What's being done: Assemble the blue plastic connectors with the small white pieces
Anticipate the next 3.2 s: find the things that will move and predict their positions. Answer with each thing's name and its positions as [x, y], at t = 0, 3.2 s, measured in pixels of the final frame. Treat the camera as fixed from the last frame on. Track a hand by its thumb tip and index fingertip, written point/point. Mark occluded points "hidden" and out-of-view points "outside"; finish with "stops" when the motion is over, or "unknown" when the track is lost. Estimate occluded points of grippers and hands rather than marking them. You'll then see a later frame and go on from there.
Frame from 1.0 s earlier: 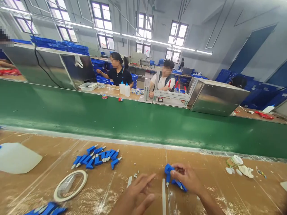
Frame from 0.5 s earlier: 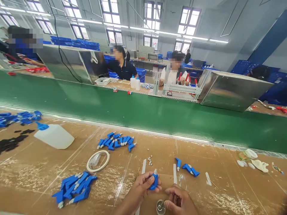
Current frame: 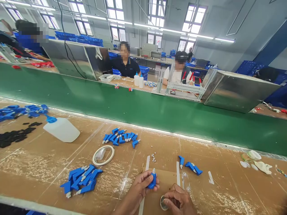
blue plastic connector with white tip: [152, 180] [153, 199]
left hand: [154, 175]/[157, 177] [155, 189]/[157, 193]

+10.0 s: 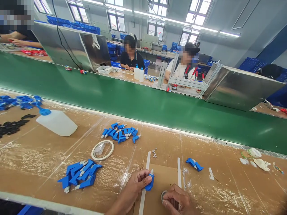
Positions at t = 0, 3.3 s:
blue plastic connector with white tip: [150, 181] [158, 200]
left hand: [153, 176]/[154, 182] [161, 190]/[167, 197]
right hand: [165, 199]/[163, 205] [177, 195]/[173, 197]

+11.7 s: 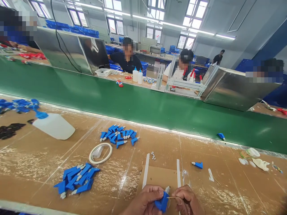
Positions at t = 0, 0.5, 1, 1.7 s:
blue plastic connector with white tip: [163, 201] [161, 201] [146, 189] [143, 184]
left hand: [165, 192]/[165, 200] [163, 192]/[163, 201] [147, 183]/[147, 184] [143, 176]/[144, 181]

